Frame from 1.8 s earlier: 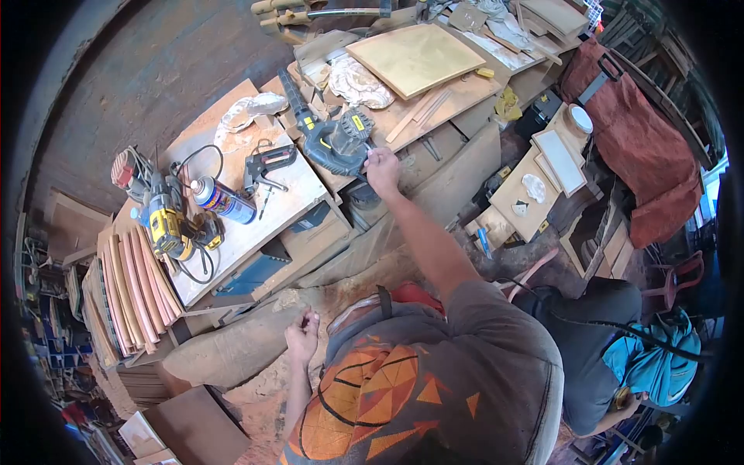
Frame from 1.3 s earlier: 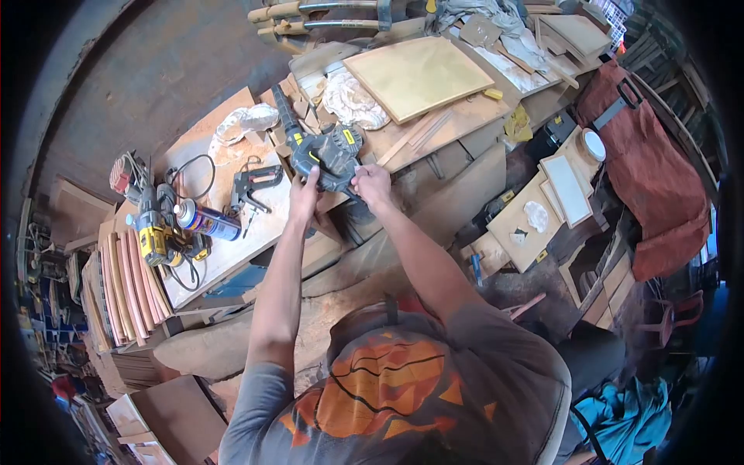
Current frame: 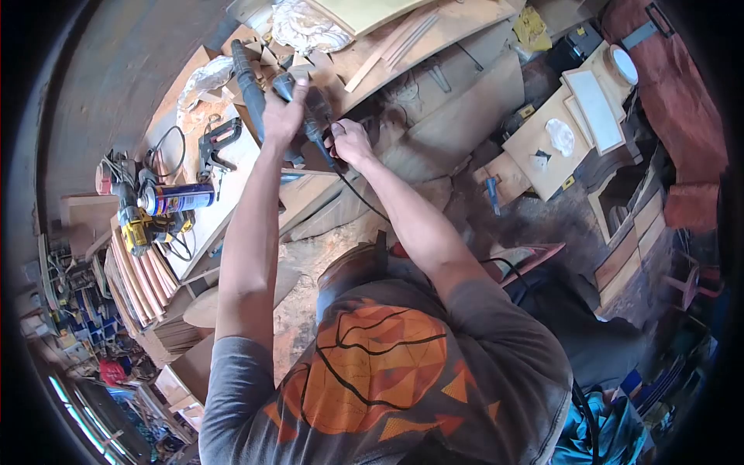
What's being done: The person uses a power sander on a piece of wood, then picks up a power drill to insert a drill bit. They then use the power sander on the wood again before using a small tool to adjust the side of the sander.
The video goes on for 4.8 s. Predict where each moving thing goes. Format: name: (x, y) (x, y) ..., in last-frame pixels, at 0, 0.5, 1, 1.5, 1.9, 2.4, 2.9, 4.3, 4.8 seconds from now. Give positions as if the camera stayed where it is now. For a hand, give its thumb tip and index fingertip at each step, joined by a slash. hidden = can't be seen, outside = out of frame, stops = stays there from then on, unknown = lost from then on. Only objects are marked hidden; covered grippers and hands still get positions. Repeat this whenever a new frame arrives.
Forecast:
left hand: (306, 78)/(271, 89) (275, 79)/(276, 79) (277, 76)/(275, 84) (277, 75)/(274, 84) (279, 74)/(277, 84) (280, 73)/(277, 84) stops
right hand: (334, 123)/(330, 134) (334, 121)/(332, 132) (331, 121)/(331, 130) (333, 121)/(333, 123) (334, 126)/(338, 125) (332, 123)/(335, 125) (334, 123)/(336, 123) (336, 116)/(337, 114) (335, 109)/(337, 108)

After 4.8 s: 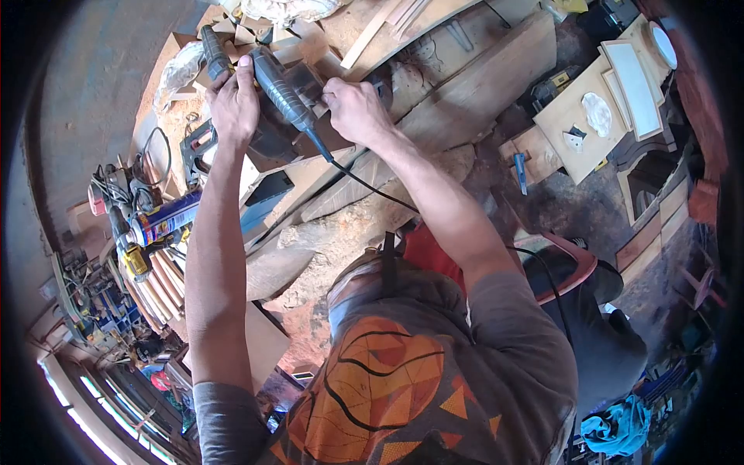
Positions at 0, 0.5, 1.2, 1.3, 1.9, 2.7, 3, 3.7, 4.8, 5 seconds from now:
yellow and black DeWalt cordless drill: (130, 250) (130, 250) (130, 250) (130, 250) (130, 250) (130, 250) (130, 250) (130, 250) (196, 268) (175, 346)
short silver screwdriver bit: (320, 96) hidden hidden hidden hidden hidden (391, 129) (229, 313) (195, 334) hidden
long dark drill bit: hidden hidden hidden hidden hidden hidden hidden (94, 253) (89, 267) (105, 360)
left hand: (245, 60)/(256, 76) (243, 58)/(254, 72) (244, 57)/(246, 71) (244, 56)/(247, 71) (246, 51)/(256, 77) (254, 50)/(254, 64) (231, 70)/(227, 70) (235, 313)/(245, 303) (191, 335)/(190, 324) (185, 293)/(185, 283)
right hand: (326, 98)/(329, 96) (329, 101)/(334, 102) (323, 110)/(327, 119) (324, 108)/(327, 117) (322, 108)/(327, 113) (335, 121)/(335, 109) (389, 133)/(391, 124) (240, 325)/(219, 317) (200, 258)/(193, 249) (177, 330)/(155, 325)

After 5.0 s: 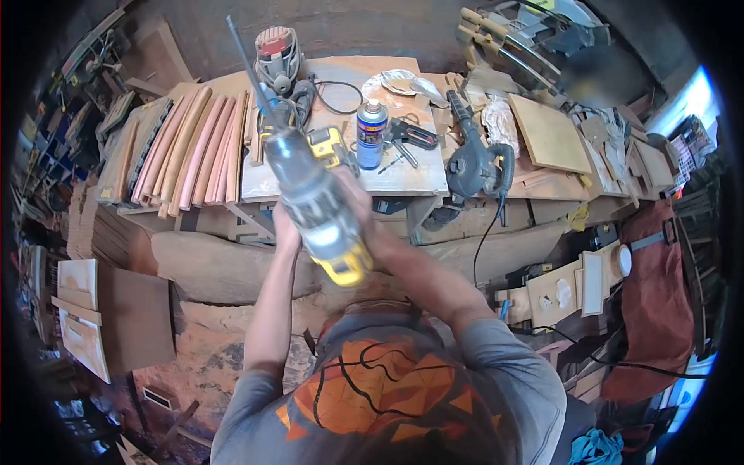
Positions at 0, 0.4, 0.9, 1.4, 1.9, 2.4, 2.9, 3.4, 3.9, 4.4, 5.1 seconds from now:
yellow and black DeWalt cordless drill: (316, 209) (280, 170) (345, 152) (330, 158) (360, 280) (398, 290) (396, 287) (406, 290) (430, 301) (436, 298) (429, 311)
short silver screwdriver bit: hidden hidden hidden hidden hidden (346, 217) hidden hidden hidden (375, 223) (351, 246)
long dark drill bit: (246, 64) (233, 31) (284, 61) (310, 78) (271, 206) (288, 216) (349, 219) (355, 201) (321, 146) (340, 160) (340, 160)
left hand: (294, 195)/(297, 189) (292, 169)/(294, 169) (244, 175)/(244, 174) (256, 172)/(260, 167) (291, 213)/(300, 202) (321, 233)/(341, 238) (358, 233)/(360, 241) (349, 205)/(361, 208) (351, 154)/(339, 160) (380, 221)/(374, 197) (348, 246)/(353, 215)
right hand: (324, 202)/(324, 167) (301, 167)/(299, 131) (311, 177)/(317, 171) (333, 171)/(332, 164) (360, 304)/(359, 285) (378, 326)/(370, 290) (408, 276)/(389, 258) (417, 289)/(408, 263) (432, 304)/(432, 282) (428, 304)/(418, 290) (419, 306)/(411, 293)

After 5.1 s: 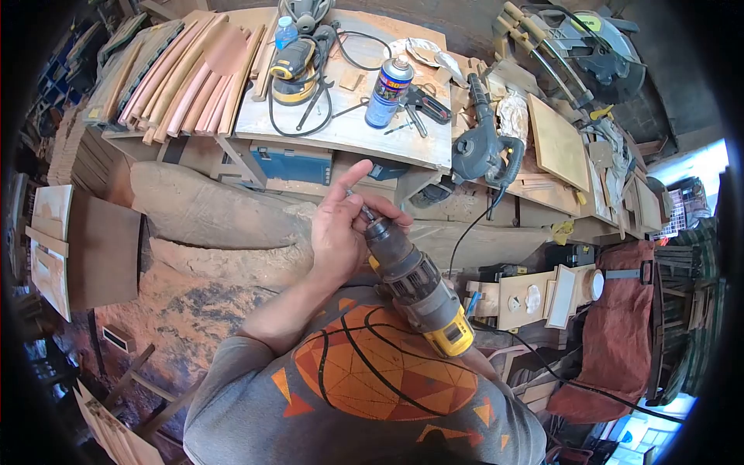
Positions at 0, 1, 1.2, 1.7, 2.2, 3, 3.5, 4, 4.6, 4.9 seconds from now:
yellow and black DeWalt cordless drill: (418, 286) (423, 295) (423, 300) (420, 305) (422, 308) (427, 308) (420, 302) (423, 302) (430, 300) (423, 295)
short silver screwdriver bit: (355, 198) (371, 200) (373, 207) (366, 216) (369, 217) (378, 227) (388, 234) (376, 222) (379, 214) (380, 210)
left hand: (354, 197)/(364, 164) (383, 203)/(404, 189) (386, 211)/(407, 200) (371, 219)/(394, 231) (369, 222)/(384, 246) (375, 236)/(409, 249) (385, 219)/(432, 212) (377, 223)/(417, 234) (385, 214)/(421, 238) (388, 208)/(420, 211)
right hand: (407, 279)/(399, 263) (421, 277)/(404, 268) (442, 271)/(411, 268) (416, 294)/(412, 277) (427, 302)/(414, 280) (412, 302)/(415, 278) (400, 306)/(405, 277) (402, 314)/(408, 295) (407, 310)/(412, 290) (404, 301)/(407, 275)

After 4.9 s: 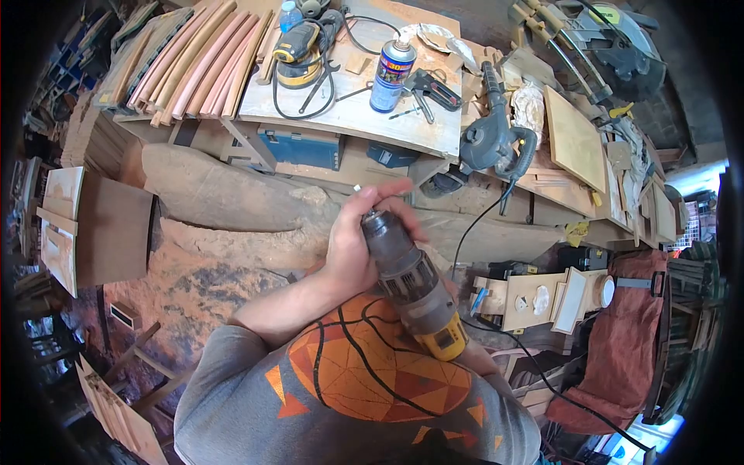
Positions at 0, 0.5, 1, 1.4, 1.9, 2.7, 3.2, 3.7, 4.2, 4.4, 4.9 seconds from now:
dark grey corded electric blower: (493, 138) (493, 138) (493, 138) (493, 138) (493, 138) (493, 138) (492, 137) (458, 130) stops
yellow and black DeWalt cordless drill: (414, 287) (441, 269) (454, 203) (473, 225) (469, 233) (499, 247) (528, 250) (507, 228) stops
short silver screwdriver bit: (360, 193) (368, 180) (391, 127) (401, 142) (387, 150) (474, 147) (539, 194) (516, 178) stops
left hand: (367, 191)/(406, 196) (423, 220)/(413, 197) (464, 182)/(450, 145) (459, 193)/(446, 133) (455, 201)/(444, 140) (501, 186)/(505, 161) (535, 118)/(508, 93) (490, 110)/(487, 84) (486, 106)/(485, 94) (486, 104)/(486, 96) (493, 113)/(487, 86)
right hand: (394, 292)/(399, 265) (396, 292)/(400, 250) (445, 252)/(405, 215) (466, 260)/(429, 245) (443, 260)/(435, 233) (470, 268)/(470, 241) (513, 250)/(520, 240) (497, 227)/(502, 217) (498, 223)/(500, 214) (492, 223)/(493, 213) (492, 222)/(495, 213)

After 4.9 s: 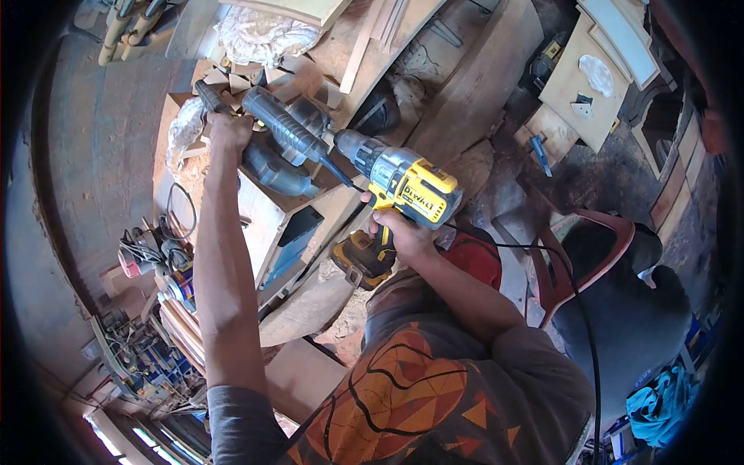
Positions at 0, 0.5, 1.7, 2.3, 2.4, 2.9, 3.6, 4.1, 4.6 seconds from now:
right hand: (377, 217)/(371, 196) (374, 216)/(365, 202) (376, 222)/(371, 202) (382, 220)/(377, 204) (381, 221)/(378, 207) (377, 219)/(373, 201) (373, 213)/(354, 196) (368, 211)/(352, 195) (375, 201)/(363, 183)

